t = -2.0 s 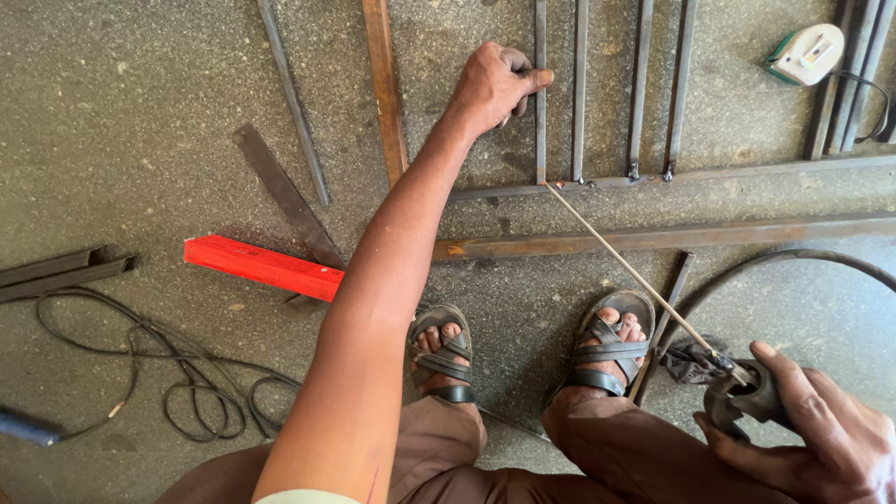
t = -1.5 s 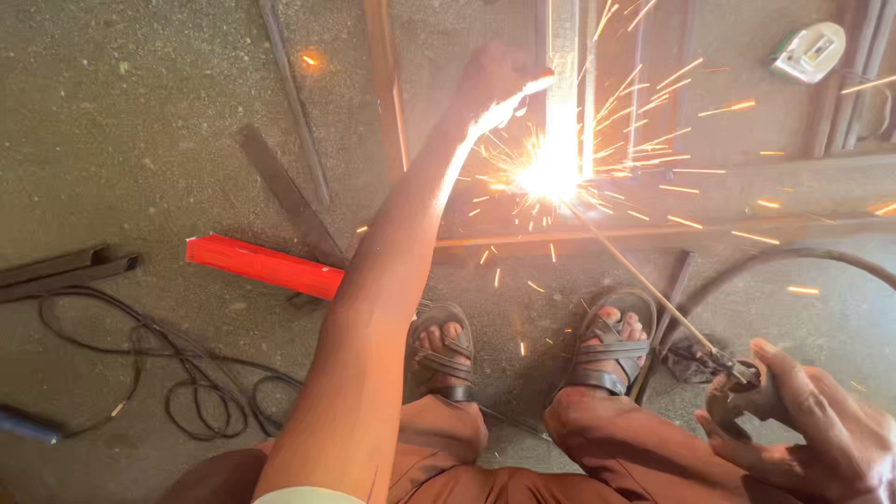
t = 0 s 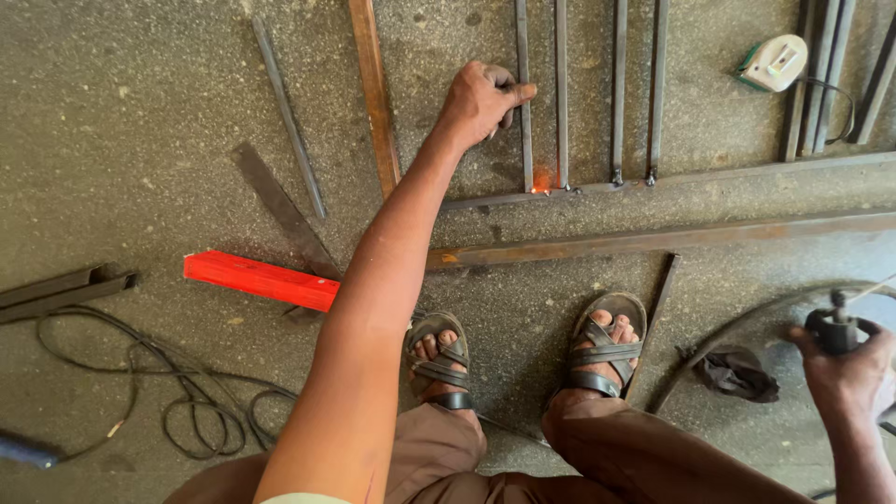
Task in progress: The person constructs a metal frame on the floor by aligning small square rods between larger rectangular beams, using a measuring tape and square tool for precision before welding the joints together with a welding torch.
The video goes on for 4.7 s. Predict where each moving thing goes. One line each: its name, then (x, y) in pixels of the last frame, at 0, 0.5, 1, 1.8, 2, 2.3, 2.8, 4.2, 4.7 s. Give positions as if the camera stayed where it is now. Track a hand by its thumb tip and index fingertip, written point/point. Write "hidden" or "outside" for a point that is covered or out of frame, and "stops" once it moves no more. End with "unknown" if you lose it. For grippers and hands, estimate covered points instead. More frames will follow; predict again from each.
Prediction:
welding electrode holder: (836, 330) (831, 313) (865, 316) hidden hidden hidden hidden hidden hidden
white and green tape measure: (774, 63) (774, 63) (774, 63) (704, 57) (702, 59) (701, 187) (784, 373) (628, 418) (580, 391)
short square steel rod: (288, 116) (288, 116) (288, 116) (288, 116) (288, 116) (288, 116) (346, 117) (473, 94) (478, 109)
left hand: (530, 90)/(515, 104) (527, 86)/(515, 98) (526, 90)/(504, 97) (399, 129)/(374, 112) (239, 141)/(210, 127) (274, 155)/(237, 162) (358, 121)/(345, 120) (480, 99)/(471, 105) (479, 104)/(472, 107)
right hand: (794, 339)/(870, 337) (805, 326)/(865, 320) (826, 315)/outside (686, 87)/(707, 37) (679, 89)/(683, 78) (701, 189)/(693, 180) (753, 374)/(757, 329) (707, 395)/(625, 473) (654, 404)/(615, 463)

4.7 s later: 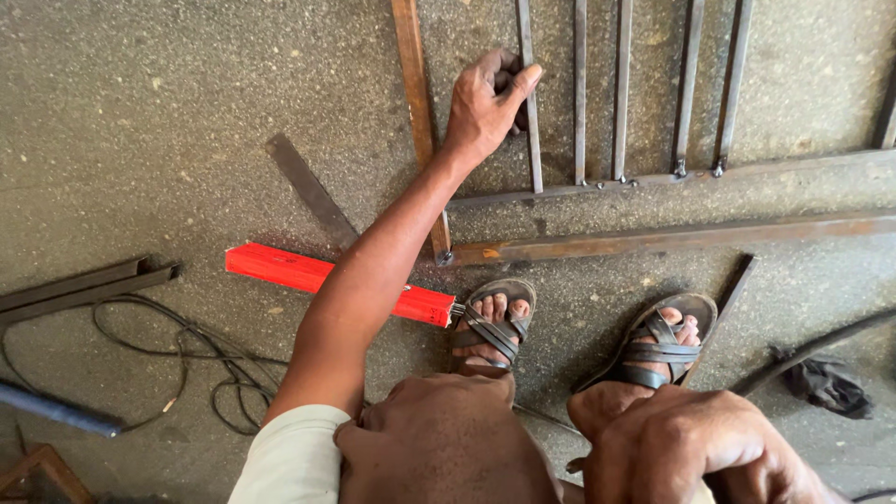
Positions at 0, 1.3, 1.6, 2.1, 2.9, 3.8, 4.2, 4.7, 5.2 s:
white and green tape measure: (703, 494) (689, 493) (653, 491) (687, 437) (715, 392) outside outside outside outside
short square steel rod: (531, 84) (537, 82) (530, 95) (524, 106) (537, 56) (544, 54) (553, 11) outside outside
left hand: (531, 77)/(523, 79) (546, 89)/(532, 73) (545, 92)/(530, 75) (537, 96)/(526, 81) (552, 84)/(537, 71) (549, 80)/(534, 72) (550, 77)/(539, 65) stops
right hand: (781, 497)/outside (776, 471)/outside outside (683, 503)/outside (714, 403)/(677, 393) (895, 191)/outside (884, 93)/outside outside outside

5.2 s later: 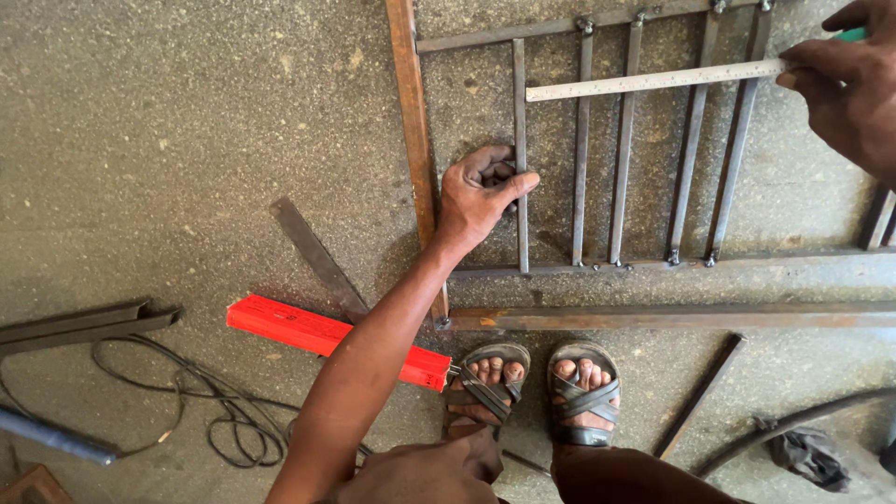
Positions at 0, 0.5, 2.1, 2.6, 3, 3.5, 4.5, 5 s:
white and green tape measure: (848, 42) (845, 43) (821, 298) (789, 335) (763, 364) (732, 400) hidden hidden
short square steel rod: (521, 155) (524, 157) (529, 181) (536, 182) (442, 173) (348, 174) stops
short square steel rod: (700, 396) (700, 396) (700, 396) (700, 396) (694, 408) (688, 400) (547, 151) (542, 145)
left hand: (531, 178)/(523, 164) (531, 179)/(524, 166) (538, 185)/(528, 167) (541, 181)/(529, 167) (455, 178)/(442, 167) (460, 202)/(447, 191) (561, 154)/(542, 148) (558, 154)/(542, 150)
right hand: (803, 87)/(803, 73) (799, 89)/(799, 72) (800, 334)/(807, 302) (663, 389)/(698, 389) (681, 382)/(703, 389) (679, 364)/(698, 367) (666, 386)/(676, 382) (656, 384)/(670, 380)

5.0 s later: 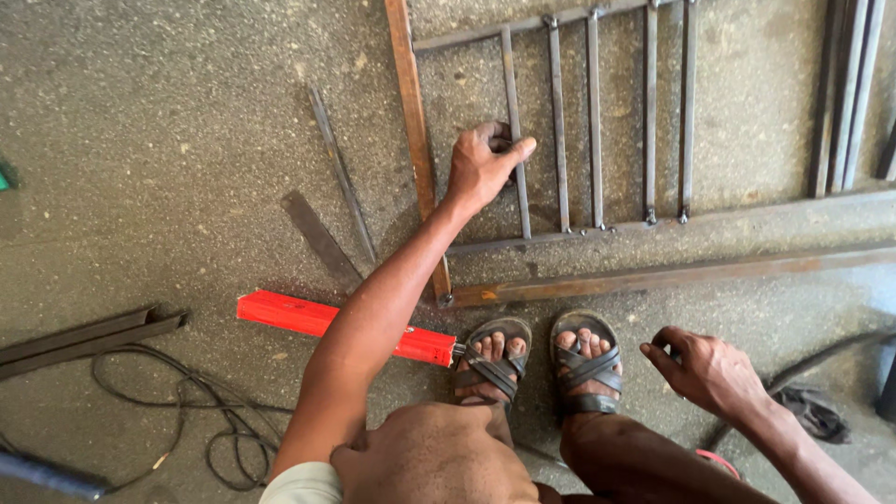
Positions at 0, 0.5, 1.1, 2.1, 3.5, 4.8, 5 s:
white and green tape measure: hidden hidden hidden (616, 209) hidden (683, 349) (677, 348)
short square steel rod: (515, 133) (443, 141) (348, 165) (364, 152) stops
short square steel rod: (848, 91) (848, 91) (848, 91) (639, 132) (564, 128) (568, 128) (561, 134)
left hand: (530, 147)/(516, 147) (456, 148)/(446, 154) (359, 172)/(323, 158) (541, 214)/(502, 205) (557, 140)/(540, 146) (561, 141)/(543, 146) (550, 144)/(534, 151)
right hand: (647, 351)/(659, 349) (647, 372)/(663, 372) (793, 154)/(809, 151) (601, 176)/(600, 179) (659, 318)/(657, 309) (650, 320)/(651, 316) (651, 321)/(650, 319)

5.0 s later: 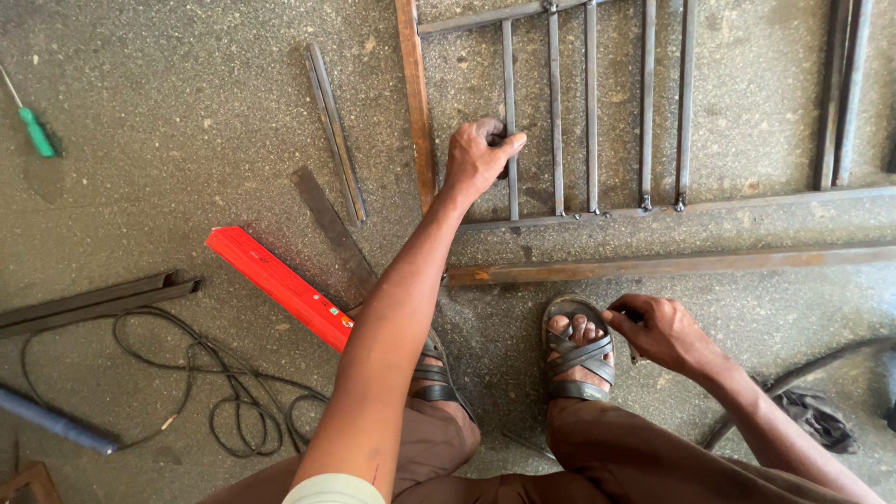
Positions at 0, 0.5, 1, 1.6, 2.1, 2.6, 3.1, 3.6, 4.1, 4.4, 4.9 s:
white and green tape measure: (633, 343) (640, 344) (635, 346) (635, 345) (631, 331) (630, 334) (621, 323) (614, 313) (605, 325) (613, 325) (762, 441)
right hand: (608, 314)/(611, 315) (614, 316)/(617, 317) (609, 314)/(613, 317) (605, 316)/(610, 318) (613, 303)/(607, 311) (607, 305)/(606, 313) (612, 302)/(595, 299) (609, 300)/(587, 289) (598, 318)/(580, 305) (613, 320)/(581, 300) (754, 465)/(727, 469)

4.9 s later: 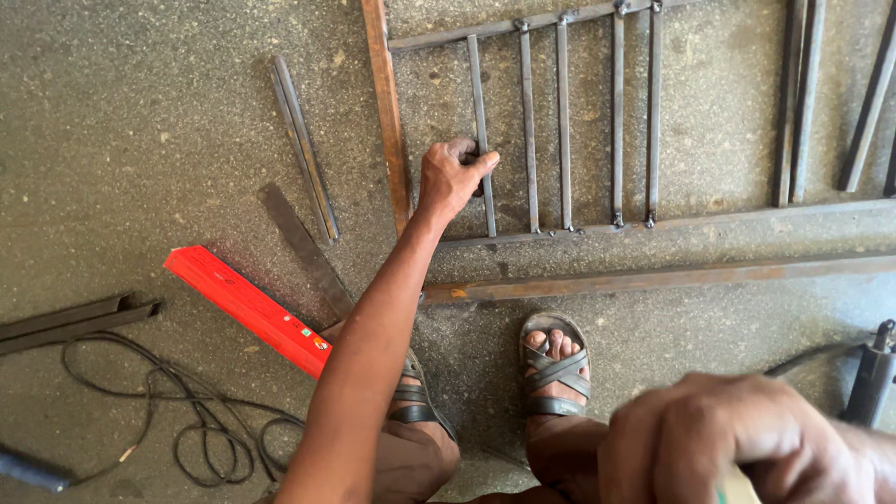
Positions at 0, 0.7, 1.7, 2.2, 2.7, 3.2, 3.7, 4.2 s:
white and green tape measure: (735, 489) hidden (700, 19) (696, 12) (695, 12) (690, 8) (690, 9) (693, 16)
right hand: outside (712, 503)/outside (679, 59)/(682, 48) (656, 46)/(676, 33) (665, 48)/(676, 33) (661, 43)/(664, 45) (659, 44)/(665, 44) (662, 50)/(665, 57)

